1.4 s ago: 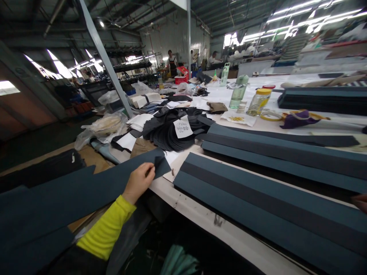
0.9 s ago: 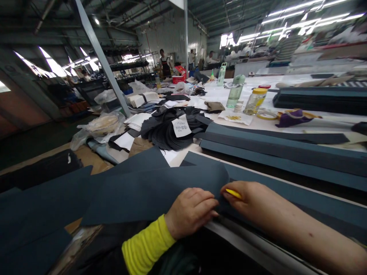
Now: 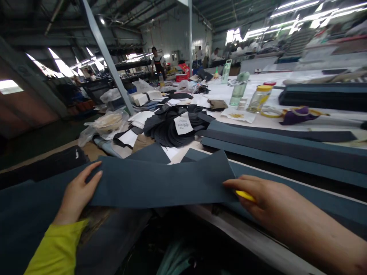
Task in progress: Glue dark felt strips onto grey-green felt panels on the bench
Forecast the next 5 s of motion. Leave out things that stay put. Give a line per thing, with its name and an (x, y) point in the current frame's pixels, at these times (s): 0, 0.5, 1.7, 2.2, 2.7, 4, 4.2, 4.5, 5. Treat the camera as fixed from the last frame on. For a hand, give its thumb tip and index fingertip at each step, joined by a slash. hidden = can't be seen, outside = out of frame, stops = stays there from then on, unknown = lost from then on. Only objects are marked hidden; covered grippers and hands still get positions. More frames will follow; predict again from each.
grey-green felt panel: (161, 183) (265, 176) (279, 185) stops

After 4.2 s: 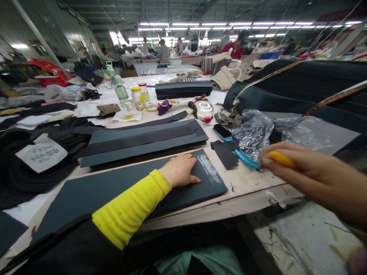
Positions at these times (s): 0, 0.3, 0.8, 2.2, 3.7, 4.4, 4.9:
yellow-handled glue brush: (278, 159) (250, 170) (252, 171) (252, 187) hidden (244, 147) (173, 145)
short dark felt strip: (226, 155) (226, 155) (226, 154) (210, 166) (207, 167) stops
left hand: (200, 182)/(196, 166) (203, 179)/(201, 165) (210, 172)/(209, 161) (204, 159)/(205, 148) (207, 179)/(202, 154) (179, 191)/(179, 172) (43, 224)/(46, 199)
right hand: (257, 166)/(250, 168) (240, 167)/(235, 169) (236, 169)/(232, 170) (229, 183)/(219, 180) unknown

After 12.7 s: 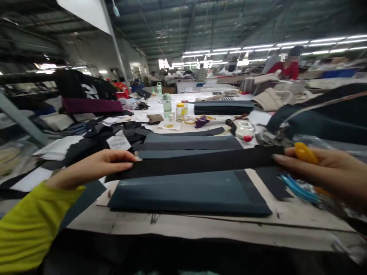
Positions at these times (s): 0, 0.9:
yellow-handled glue brush: (306, 154) (269, 184)
long dark felt strip: (198, 163) (189, 184)
left hand: (135, 165)/(138, 164) (149, 177)/(149, 172)
right hand: (276, 160)/(280, 164) (257, 186)/(264, 193)

